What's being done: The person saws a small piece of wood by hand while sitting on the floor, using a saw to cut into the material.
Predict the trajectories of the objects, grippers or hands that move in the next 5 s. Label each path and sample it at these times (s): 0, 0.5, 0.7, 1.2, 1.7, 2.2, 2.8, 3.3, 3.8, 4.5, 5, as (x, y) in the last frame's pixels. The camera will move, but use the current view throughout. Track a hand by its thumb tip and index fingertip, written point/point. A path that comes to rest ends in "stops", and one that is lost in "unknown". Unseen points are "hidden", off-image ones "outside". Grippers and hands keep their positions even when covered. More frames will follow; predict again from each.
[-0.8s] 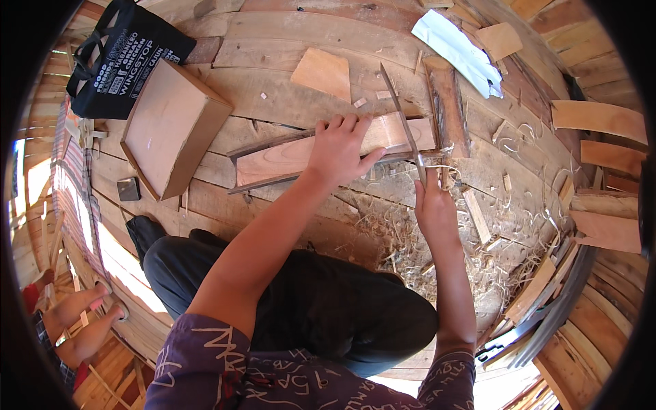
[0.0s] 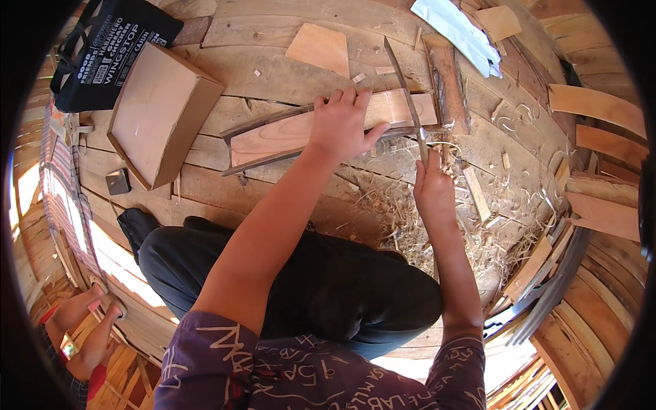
hand saw with long wooden handle: (420, 133) (437, 170) (448, 198) (440, 163) (429, 138) stops
right hand: (419, 164)/(429, 157) (434, 200)/(441, 193) (444, 230)/(453, 225) (439, 195)/(447, 192) (427, 169)/(434, 169) (428, 170)/(436, 172) (430, 166)/(426, 184) (427, 166)/(427, 173) (421, 163)/(418, 180) (432, 162)/(427, 183) (428, 162)/(426, 180)

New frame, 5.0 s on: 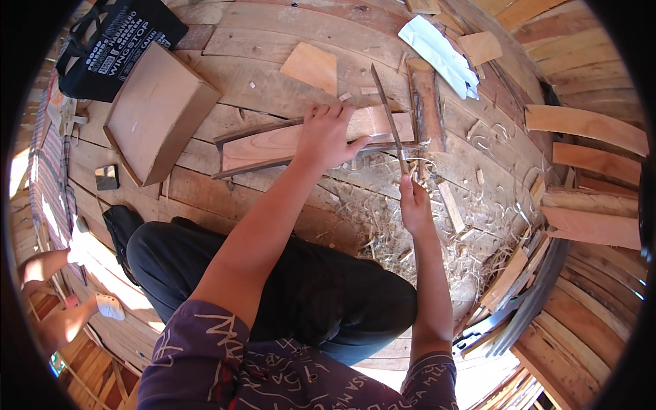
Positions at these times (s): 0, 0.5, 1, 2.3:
hand saw with long wooden handle: (401, 155) (380, 163) (338, 202) (387, 145)
small pale wood block: (361, 123) (341, 119) (278, 185) (260, 131)
left hand: (365, 137)/(349, 107) (333, 144)/(323, 107) (259, 215)/(276, 198) (229, 182)/(285, 162)
right hand: (403, 176)/(400, 193) (382, 196)/(405, 195) (338, 229)/(370, 222) (381, 170)/(401, 173)

